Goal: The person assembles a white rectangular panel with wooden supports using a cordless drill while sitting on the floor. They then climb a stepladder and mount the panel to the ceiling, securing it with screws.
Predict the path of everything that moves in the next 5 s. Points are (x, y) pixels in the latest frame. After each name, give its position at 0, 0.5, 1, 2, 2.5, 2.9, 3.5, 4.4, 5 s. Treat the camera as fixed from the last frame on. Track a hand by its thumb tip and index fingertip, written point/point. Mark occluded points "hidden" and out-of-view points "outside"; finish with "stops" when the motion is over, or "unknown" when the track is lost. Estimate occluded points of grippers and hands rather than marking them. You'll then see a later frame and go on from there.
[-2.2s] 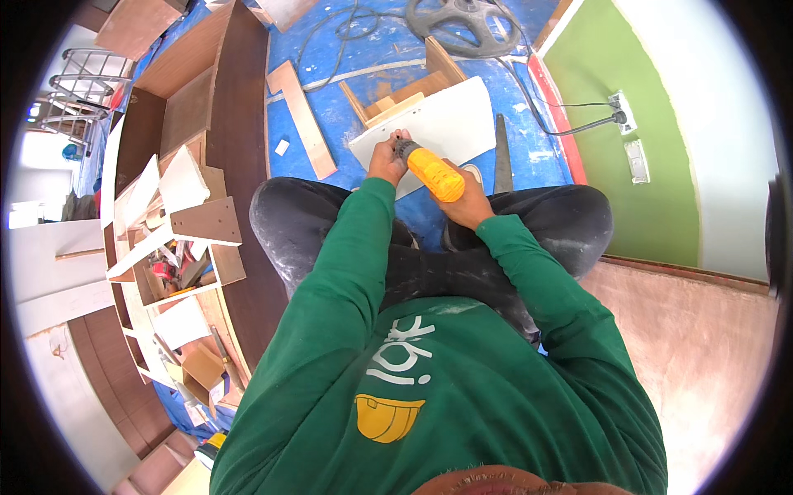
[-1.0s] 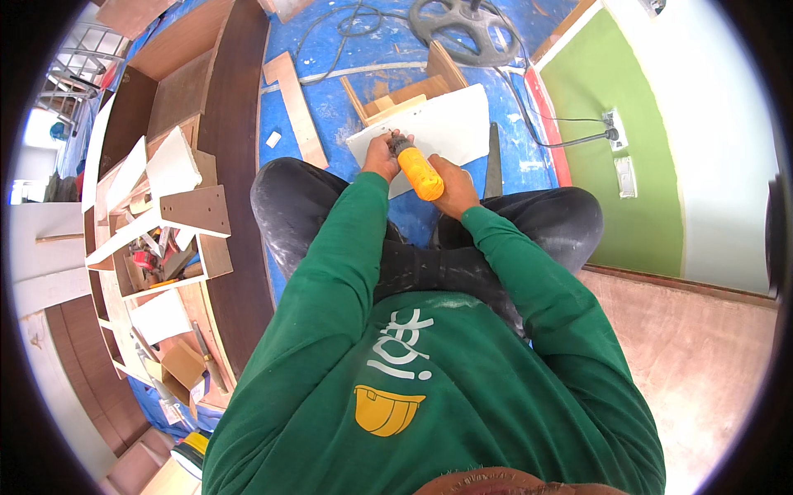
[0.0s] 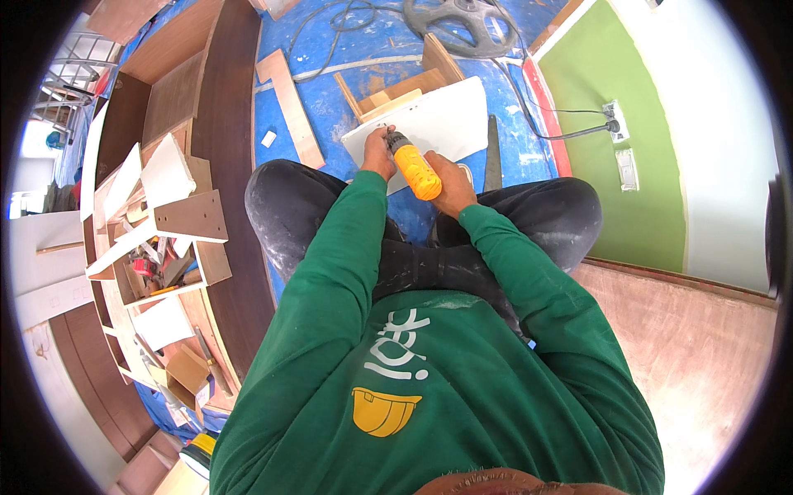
left hand: (389, 126)/(392, 127) (386, 125)/(392, 127) (386, 125)/(391, 127) (376, 134)/(361, 105) stops

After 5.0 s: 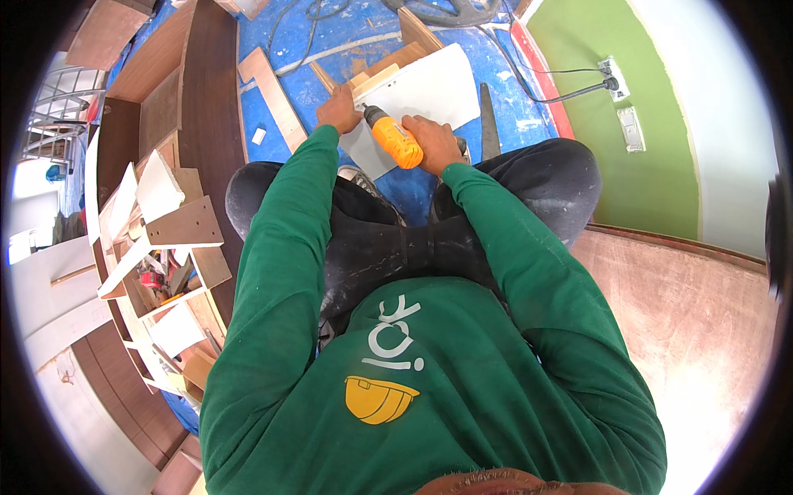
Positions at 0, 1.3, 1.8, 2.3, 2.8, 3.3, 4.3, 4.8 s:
yellow cordless drill: (395, 139) (405, 130) (511, 54) (500, 53) (501, 55) (482, 47) (514, 37) (535, 35)
white rectangular panel: (418, 100) (421, 93) (402, 112) stops
left hand: (361, 113)/(346, 92) (362, 110)/(346, 90) (141, 380)/(138, 327) outside outside outside (233, 488)/(290, 489) (284, 154)/(272, 134)
right hand: (407, 147)/(406, 133) (419, 127)/(418, 110) (535, 4)/outside (524, 7)/(526, 3) (529, 10)/(531, 6) outside (507, 1)/(502, 1) (526, 13)/(523, 12)

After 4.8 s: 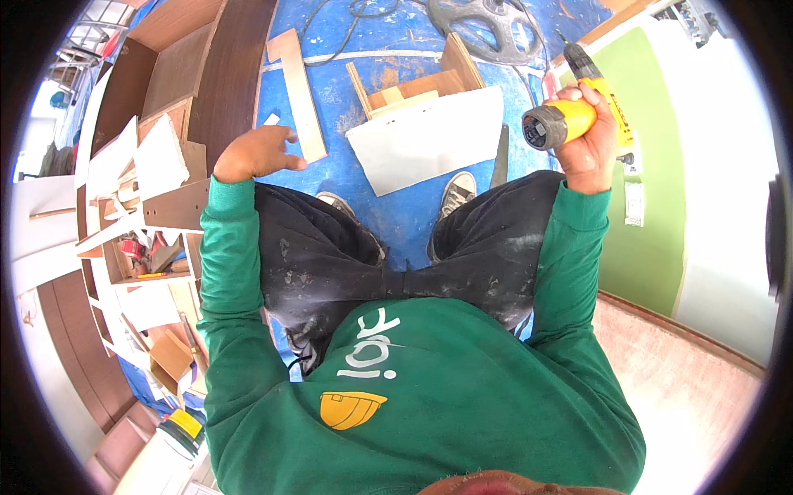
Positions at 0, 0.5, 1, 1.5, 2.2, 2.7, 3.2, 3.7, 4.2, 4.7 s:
yellow cordless drill: (585, 111) (579, 109) (582, 111) (585, 113) (584, 113) (584, 115) (584, 115) (587, 116) (573, 125) (540, 94)
left hand: (305, 155)/(295, 130) (313, 151)/(299, 130) (312, 151)/(299, 131) (312, 150)/(296, 128) (310, 150)/(295, 128) (309, 150)/(294, 128) (306, 149)/(293, 127) (309, 147)/(296, 123) (412, 119)/(415, 76) (416, 134)/(412, 122)
right hand: (585, 89)/(581, 85) (585, 86)/(577, 83) (589, 88)/(582, 85) (589, 91)/(584, 89) (588, 89)/(583, 90) (590, 90)/(586, 91) (589, 90)/(587, 92) (591, 92)/(589, 93) (573, 102)/(565, 101) (518, 83)/(521, 84)

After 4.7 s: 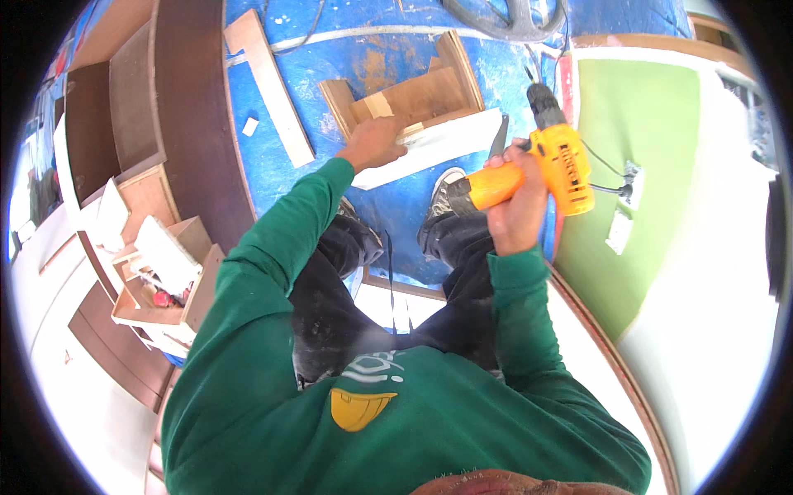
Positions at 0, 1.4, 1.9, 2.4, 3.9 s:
white rectangular panel: (428, 146) hidden hidden hidden outside

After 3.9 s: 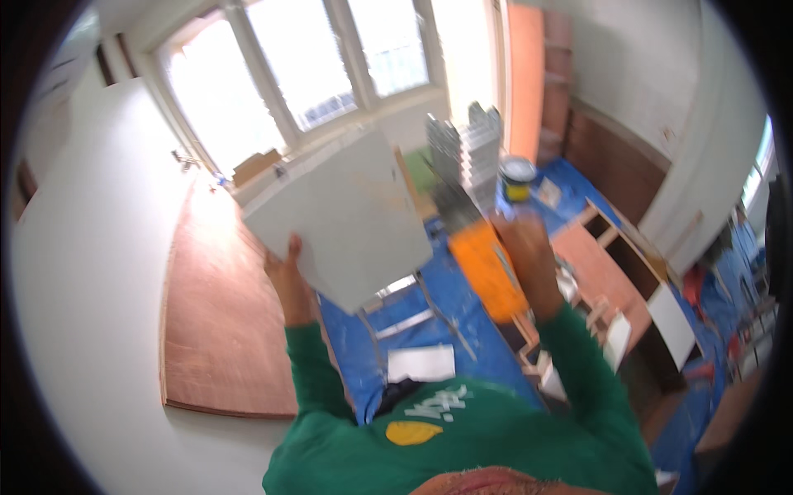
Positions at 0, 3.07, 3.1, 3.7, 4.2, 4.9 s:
yellow cordless drill: (486, 262) (399, 127) (385, 113) (349, 130) (362, 123) (362, 136)
white rectangular panel: (343, 220) (273, 356) (266, 345) (235, 177) (287, 144) (294, 158)
left hand: (297, 235)/(285, 223) (253, 370)/(246, 375) (248, 363)/(241, 368) (227, 191)/(218, 195) (282, 148)/(274, 152) (287, 164)/(284, 165)
right hand: (485, 245)/(487, 223) (399, 133)/(396, 121) (390, 125)/(387, 113) (353, 129)/(352, 121) (364, 128)/(366, 121) (368, 136)/(368, 129)

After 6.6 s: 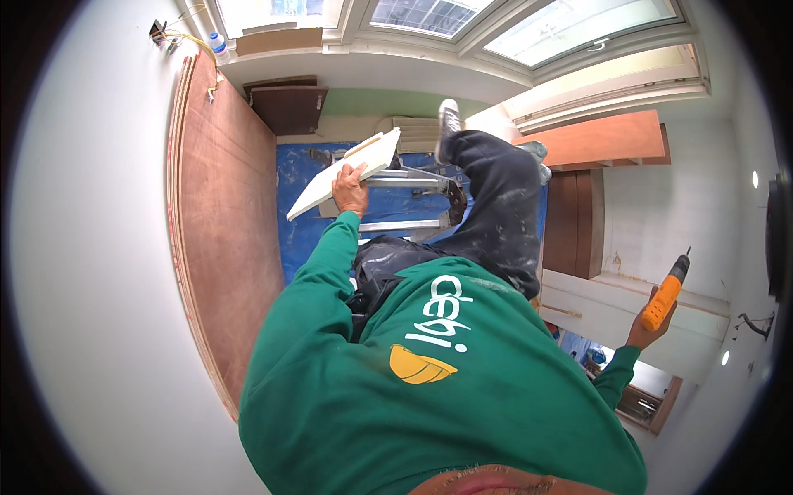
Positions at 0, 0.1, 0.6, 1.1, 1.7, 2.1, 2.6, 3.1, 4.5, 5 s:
yellow cordless drill: (663, 298) (660, 301) (602, 206) (490, 78) (480, 44) (467, 56) (413, 119) (391, 127) (390, 132) (387, 135)
white rectangular panel: (348, 171) (347, 170) (344, 173) (343, 173) (424, 65) (422, 94) (388, 160) (376, 165) (377, 172) (372, 172)
left hand: (360, 179)/(365, 164) (360, 178)/(366, 163) (361, 178)/(365, 163) (356, 181)/(357, 170) (403, 95)/(399, 77) (421, 123)/(410, 106) (387, 211)/(366, 190) (412, 286)/(399, 276) (397, 239)/(393, 235) (381, 230)/(377, 229)
right hand: (656, 292)/(665, 290) (650, 291)/(658, 293) (584, 206)/(591, 207) (478, 100)/(479, 94) (469, 45)/(466, 26) (468, 66)/(452, 48) (415, 112)/(405, 103) (397, 117)/(383, 110) (395, 123)/(382, 114) (394, 125)/(385, 117)

